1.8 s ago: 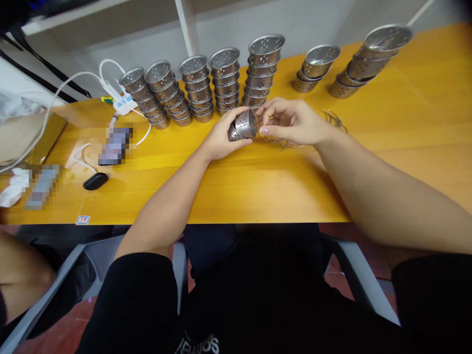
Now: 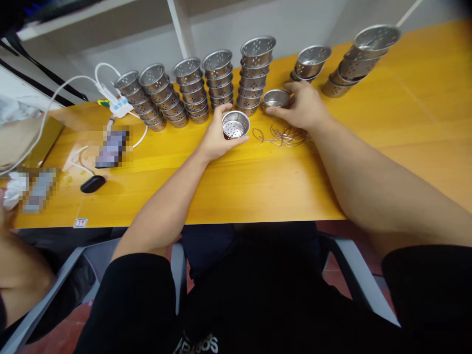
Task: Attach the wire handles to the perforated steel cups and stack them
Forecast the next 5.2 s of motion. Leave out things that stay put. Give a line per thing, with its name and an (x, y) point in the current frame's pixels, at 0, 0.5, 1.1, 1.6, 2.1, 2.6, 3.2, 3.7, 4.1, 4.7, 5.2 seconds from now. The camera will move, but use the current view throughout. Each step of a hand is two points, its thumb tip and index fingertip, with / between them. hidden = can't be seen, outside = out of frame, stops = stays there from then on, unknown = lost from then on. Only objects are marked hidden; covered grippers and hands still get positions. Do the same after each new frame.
perforated steel cup: (235, 126) (234, 126) (235, 125) (236, 126) (235, 121) (240, 122) (252, 124) (293, 82) (281, 94) stops
left hand: (245, 139)/(232, 103) (244, 142)/(240, 113) (243, 141)/(242, 110) (246, 143)/(242, 111) (244, 135)/(231, 109) (247, 133)/(235, 111) (248, 141)/(244, 115) (240, 137)/(241, 121) (240, 137)/(242, 123) stops
right hand: (263, 110)/(276, 95) (234, 142)/(227, 127) (234, 143)/(236, 126) (237, 142)/(238, 131) (256, 149)/(267, 141) (246, 137)/(245, 111) (242, 145)/(240, 109) (280, 92)/(291, 69) (272, 98)/(280, 83) (271, 100)/(283, 75) (312, 84)/(314, 59)

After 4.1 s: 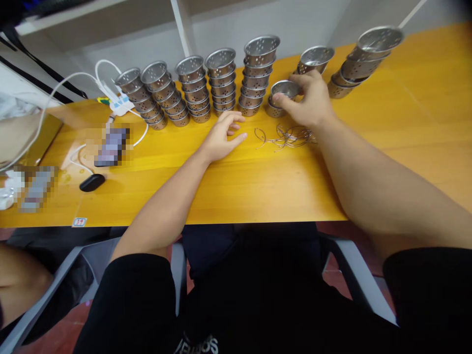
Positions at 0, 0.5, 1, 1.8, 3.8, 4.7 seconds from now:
perforated steel cup: (316, 58) (316, 58) (314, 59) (323, 50) (241, 123) (242, 121)
left hand: (241, 137)/(243, 123) (241, 137)/(243, 124) (241, 138)/(243, 125) (241, 137)/(243, 126) (246, 139)/(244, 108) (246, 138)/(244, 104)
right hand: (274, 98)/(282, 82) (272, 100)/(285, 75) (314, 85)/(315, 60) (318, 74)/(313, 67) (244, 139)/(240, 131) (235, 139)/(240, 122)

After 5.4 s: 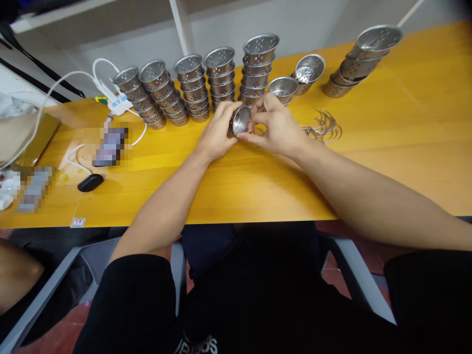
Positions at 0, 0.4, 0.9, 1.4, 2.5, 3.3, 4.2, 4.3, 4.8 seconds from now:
perforated steel cup: (240, 121) (231, 117) (232, 118) (243, 125) (288, 79) (284, 84) stops
perforated steel cup: (309, 70) (309, 70) (309, 70) (309, 70) (309, 70) (313, 68) (244, 100) (239, 106) (239, 121)
left hand: (246, 137)/(242, 105) (238, 132)/(229, 104) (242, 130)/(231, 106) (254, 142)/(244, 115) (243, 138)/(244, 120) (242, 138)/(243, 122) (245, 134)/(235, 96) (244, 135)/(234, 97) (245, 136)/(241, 106)
right hand: (233, 143)/(230, 123) (253, 140)/(262, 134) (264, 138)/(266, 139) (237, 143)/(233, 112) (242, 134)/(243, 106) (303, 93)/(303, 78) (241, 120)/(237, 117) (233, 130)/(229, 121) (233, 144)/(234, 133)

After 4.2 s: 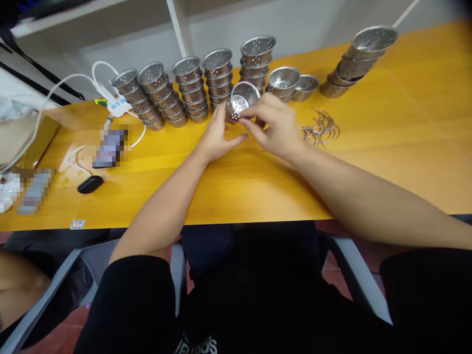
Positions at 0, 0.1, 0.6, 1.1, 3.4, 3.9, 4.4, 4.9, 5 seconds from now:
perforated steel cup: (242, 101) (238, 108) (237, 122) (236, 120) (294, 62) (289, 67) (285, 72) stops
perforated steel cup: (305, 88) (305, 88) (305, 88) (305, 88) (305, 88) (305, 88) (305, 88) (312, 84) (326, 56)
left hand: (244, 135)/(233, 97) (243, 135)/(233, 98) (244, 137)/(239, 107) (243, 134)/(237, 105) (240, 134)/(239, 113) (239, 135)/(239, 116) stops
right hand: (240, 121)/(235, 118) (232, 131)/(227, 122) (232, 145)/(233, 133) (239, 134)/(228, 114) (280, 77)/(294, 51) unknown

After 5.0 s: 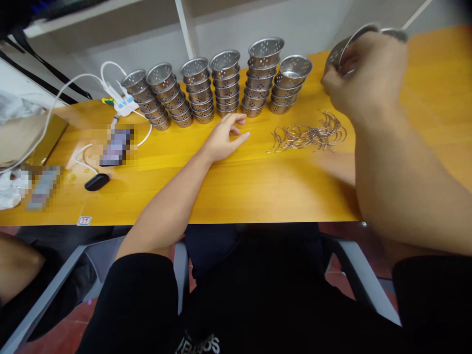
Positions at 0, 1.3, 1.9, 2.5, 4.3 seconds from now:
perforated steel cup: (344, 57) (247, 118) (237, 115) (240, 117) (301, 57)
left hand: (245, 135)/(246, 118) (248, 124)/(244, 107) (239, 109)/(237, 109) (245, 128)/(229, 111) (244, 139)/(245, 118)
right hand: (326, 78)/(326, 77) (253, 138)/(249, 131) (257, 142)/(262, 139) (259, 138)/(267, 135) (291, 74)/(295, 43)

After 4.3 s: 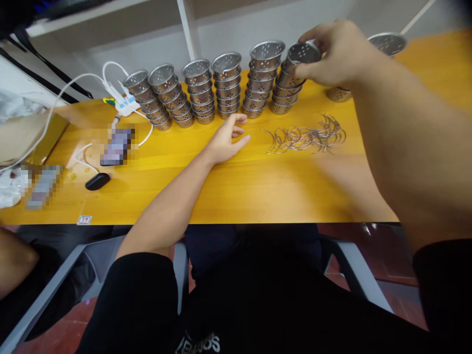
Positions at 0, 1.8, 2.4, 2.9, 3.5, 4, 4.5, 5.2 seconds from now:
perforated steel cup: (386, 45) hidden hidden (296, 92) (251, 127) (247, 125) (253, 134) (249, 131)
left hand: (245, 141)/(246, 120) (243, 140)/(245, 124) (243, 140)/(245, 124) (249, 138)/(244, 112) (262, 143)/(251, 116) (256, 134)/(246, 115) (266, 155)/(259, 125) (263, 150)/(255, 120)

